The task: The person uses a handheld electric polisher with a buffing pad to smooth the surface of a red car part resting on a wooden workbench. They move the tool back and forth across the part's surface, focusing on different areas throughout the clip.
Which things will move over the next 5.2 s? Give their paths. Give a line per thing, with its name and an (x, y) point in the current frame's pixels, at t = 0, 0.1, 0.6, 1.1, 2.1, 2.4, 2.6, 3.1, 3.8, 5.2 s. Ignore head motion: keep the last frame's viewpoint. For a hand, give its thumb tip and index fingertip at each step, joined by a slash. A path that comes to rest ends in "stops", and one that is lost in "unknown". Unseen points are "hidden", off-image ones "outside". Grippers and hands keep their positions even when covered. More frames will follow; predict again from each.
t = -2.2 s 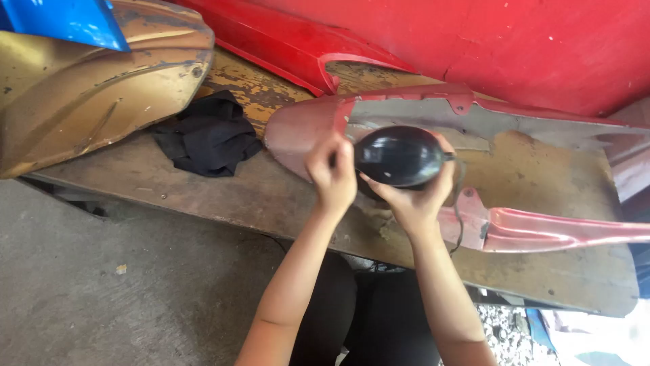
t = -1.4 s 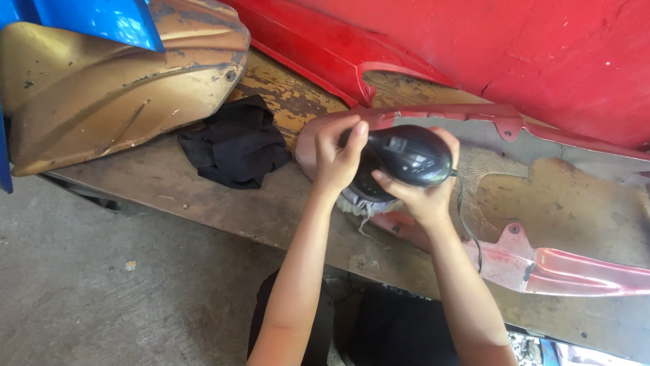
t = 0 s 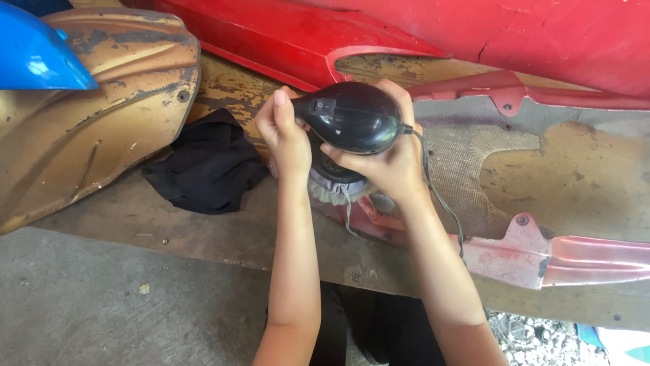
black electric polisher with buffing pad: (345, 134) (340, 130) (340, 132) (317, 120) (313, 111) (331, 114) (304, 111) (285, 131) (264, 153) (307, 196)
left hand: (278, 94)/(298, 106) (270, 92)/(290, 97) (269, 88)/(288, 111) (239, 94)/(264, 116) (242, 82)/(257, 110) (263, 82)/(281, 95) (229, 88)/(256, 102) (204, 115)/(232, 112) (185, 146)/(217, 149) (233, 192)/(263, 185)
right hand: (329, 154)/(377, 86) (321, 145)/(371, 79) (330, 160)/(385, 87) (305, 147)/(332, 103) (299, 136)/(325, 95) (317, 142)/(347, 101) (294, 133)/(323, 86) (277, 160)/(292, 106) (261, 184)/(266, 127) (308, 228)/(323, 170)

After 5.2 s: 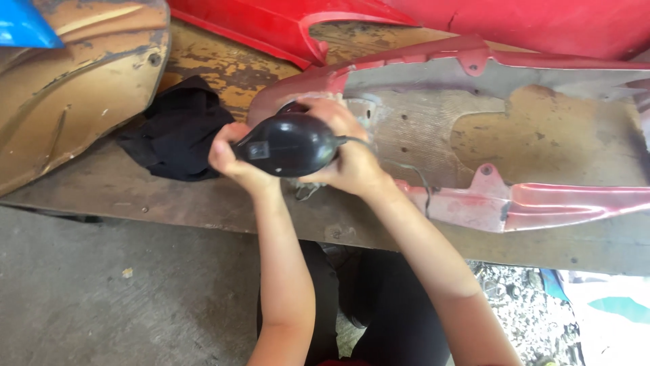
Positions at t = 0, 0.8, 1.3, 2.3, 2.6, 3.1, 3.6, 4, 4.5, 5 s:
black electric polisher with buffing pad: (290, 144) (310, 158) (332, 160) (380, 172) (392, 166) (405, 195) (426, 203) (478, 221) (476, 250) (497, 242)
left hand: (215, 143)/(246, 139) (235, 157)/(263, 161) (270, 159)/(283, 161) (335, 157)/(332, 165) (340, 148)/(341, 155) (357, 174)/(351, 181) (375, 182)/(366, 183) (454, 202)/(426, 197) (453, 236)/(430, 226) (469, 217)/(440, 210)
right hand: (292, 174)/(305, 111) (311, 185)/(327, 131) (326, 182)/(347, 134) (368, 193)/(399, 152) (379, 193)/(415, 143) (388, 215)/(422, 174) (406, 236)/(453, 183) (455, 219)/(495, 197) (463, 240)/(490, 239) (490, 237)/(523, 229)

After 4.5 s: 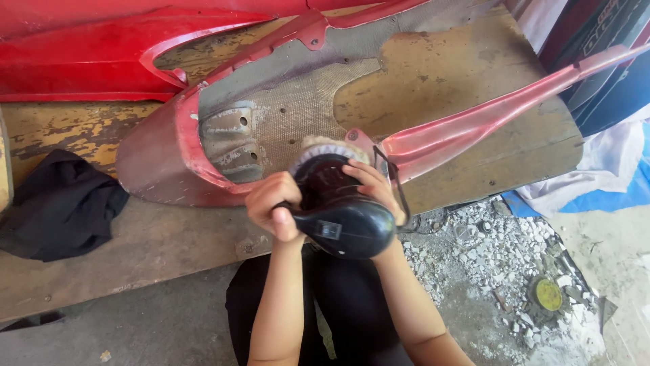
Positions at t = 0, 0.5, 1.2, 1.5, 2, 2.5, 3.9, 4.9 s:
black electric polisher with buffing pad: (340, 208) (355, 193) (380, 154) (414, 173) (406, 151) (433, 160) (478, 171) (482, 138)
left hand: (280, 209)/(293, 204) (291, 186)/(299, 185) (322, 134)/(323, 145) (366, 150)/(355, 161) (353, 120)/(351, 139) (396, 137)/(386, 148) (450, 166)/(440, 145) (434, 138)/(431, 92)
right hand: (339, 202)/(357, 192) (353, 190)/(374, 171) (365, 183)/(408, 117) (375, 196)/(408, 153) (378, 175)/(426, 119) (402, 181)/(429, 129) (441, 192)/(512, 152) (441, 153)/(513, 115)

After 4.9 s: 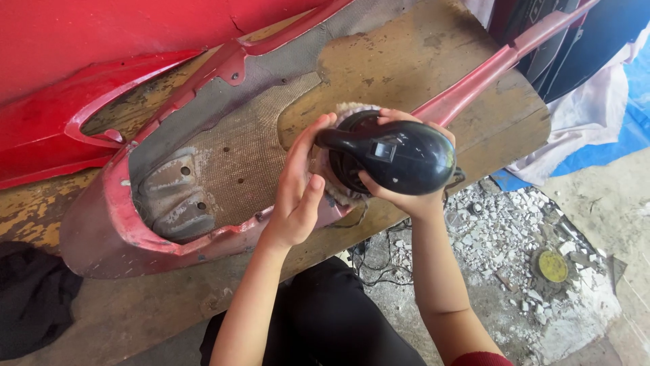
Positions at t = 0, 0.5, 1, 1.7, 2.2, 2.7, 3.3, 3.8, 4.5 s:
black electric polisher with buffing pad: (388, 156) (390, 165) (419, 189) (437, 185) (464, 182) (469, 174) (464, 145) (515, 127) (516, 118)
left hand: (321, 176)/(324, 120) (322, 183)/(332, 125) (368, 206)/(381, 151) (414, 172)/(393, 173) (448, 166)/(421, 164) (449, 152)/(424, 152) (423, 111)/(407, 122) (492, 82)/(484, 90) (493, 73)/(486, 90)
right hand: (361, 174)/(417, 123) (367, 192)/(426, 144) (389, 195)/(462, 174) (448, 176)/(458, 179) (439, 174)/(478, 170) (418, 171)/(476, 157) (435, 168)/(513, 124) (468, 143)/(515, 103) (472, 136)/(516, 95)

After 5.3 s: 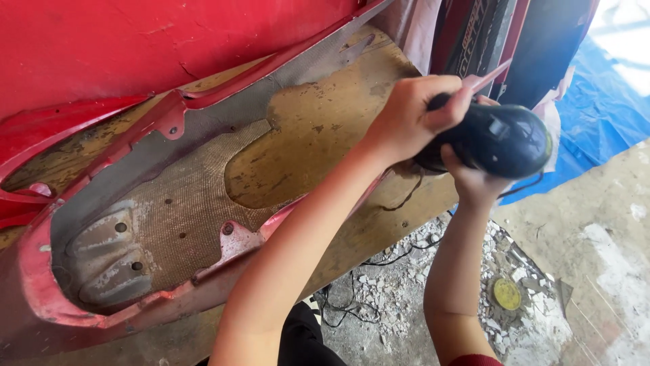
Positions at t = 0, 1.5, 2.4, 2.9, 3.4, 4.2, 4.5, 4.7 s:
black electric polisher with buffing pad: (479, 138) (457, 163) (493, 82) (506, 93) (477, 47) (536, 109) (533, 115) (542, 105)
left hand: (474, 92)/(470, 103) (434, 136)/(417, 141) (475, 24)/(458, 61) (497, 29)/(480, 62) outside/(446, 14) (575, 87)/(542, 86) (601, 122)/(576, 106) (604, 91)/(572, 82)
right hand: (443, 149)/(489, 110) (417, 178)/(496, 155) (455, 108)/(502, 68) (459, 115)/(510, 69) (446, 75)/(488, 32) (488, 122)/(541, 88) (498, 128)/(542, 123) (499, 117)/(540, 110)

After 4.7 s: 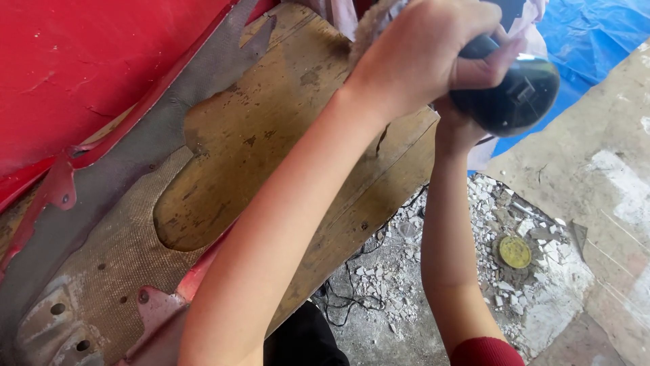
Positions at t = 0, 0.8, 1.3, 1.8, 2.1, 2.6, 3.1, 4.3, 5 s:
black electric polisher with buffing pad: (472, 71) (436, 107) (427, 122) (413, 149) (402, 160) (412, 156) (395, 183) (355, 257) (300, 266)
left hand: (518, 56)/(485, 48) (486, 138)/(467, 105) (486, 148)/(456, 129) (457, 191)/(436, 163) (467, 213)/(431, 180) (474, 203)/(442, 172) (445, 236)/(415, 204) (362, 318)/(336, 283) (268, 284)/(256, 270)
right hand: (438, 88)/(483, 67) (436, 126)/(465, 118) (427, 141)/(454, 135) (456, 169)/(440, 145) (455, 180)/(441, 164) (458, 174)/(434, 153) (451, 210)/(439, 187) (370, 264)/(403, 253) (287, 274)/(329, 244)

